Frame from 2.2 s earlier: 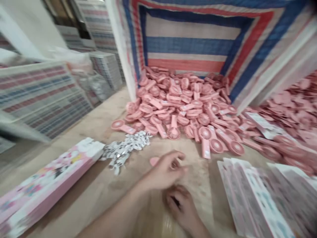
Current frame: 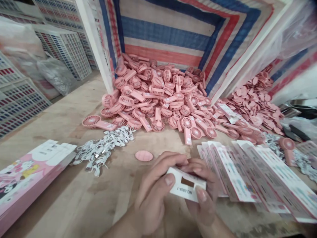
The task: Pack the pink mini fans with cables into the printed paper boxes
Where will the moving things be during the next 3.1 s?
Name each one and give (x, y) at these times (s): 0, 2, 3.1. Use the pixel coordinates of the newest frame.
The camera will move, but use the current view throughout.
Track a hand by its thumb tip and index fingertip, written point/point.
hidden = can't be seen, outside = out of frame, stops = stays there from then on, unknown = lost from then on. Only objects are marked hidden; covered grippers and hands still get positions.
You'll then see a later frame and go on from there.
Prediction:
printed paper box: (186, 184) (164, 173) (172, 175)
pink mini fan: (98, 122) (106, 121) (164, 172)
left hand: (172, 175)/(187, 162) (114, 119)/(110, 118) (145, 166)/(145, 153)
right hand: (201, 187)/(194, 172) (159, 189)/(159, 178) (161, 189)/(162, 178)

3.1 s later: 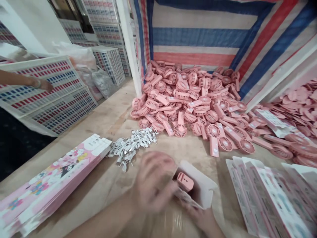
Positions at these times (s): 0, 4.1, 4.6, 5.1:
right hand: (182, 199)/(183, 186) (174, 192)/(173, 187) (175, 193)/(174, 188) (189, 216)/(190, 221)

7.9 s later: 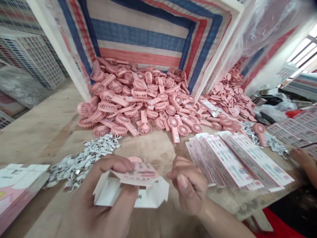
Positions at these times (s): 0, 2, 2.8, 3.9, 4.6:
printed paper box: (133, 185) (134, 185) (171, 195) (164, 189) (171, 177)
left hand: (136, 172)/(126, 176) (134, 172)/(133, 171) (151, 193)/(166, 175) (142, 170)/(153, 170) (164, 178)/(167, 166)
right hand: (179, 180)/(165, 185) (179, 180)/(175, 189) (189, 193)/(169, 180) (181, 188)/(168, 180) (175, 191)/(174, 172)

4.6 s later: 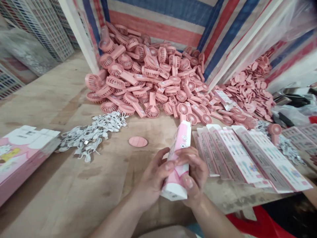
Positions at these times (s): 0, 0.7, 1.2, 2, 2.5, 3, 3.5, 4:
printed paper box: (178, 161) (168, 146) (167, 151) (167, 152) (171, 159) (169, 157) (166, 155) (172, 155)
pink mini fan: (123, 108) (123, 108) (115, 100) (111, 96) (199, 121) (173, 145) (164, 153) hidden
coiled white cable: hidden hidden hidden hidden hidden hidden (101, 117) (179, 152)
left hand: (172, 161)/(173, 150) (166, 164)/(167, 152) (131, 110)/(128, 106) (105, 85)/(123, 96) (188, 130)/(198, 106) (149, 150)/(149, 138) (109, 117)/(109, 116) (177, 155)/(179, 149)
right hand: (184, 176)/(188, 157) (177, 165)/(170, 149) (162, 164)/(164, 153) (161, 167)/(160, 155) (159, 169)/(159, 156) unknown

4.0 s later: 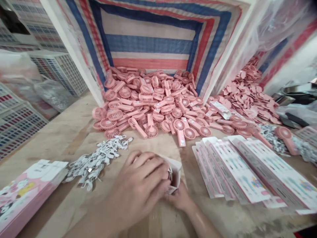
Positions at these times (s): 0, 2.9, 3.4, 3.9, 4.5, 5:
printed paper box: (27, 190) hidden (80, 216) (182, 194) (175, 189) (163, 183)
left hand: (168, 177)/(170, 170) (68, 184)/(57, 155) unknown
right hand: (159, 195)/(160, 175) (148, 216)/(145, 221) unknown

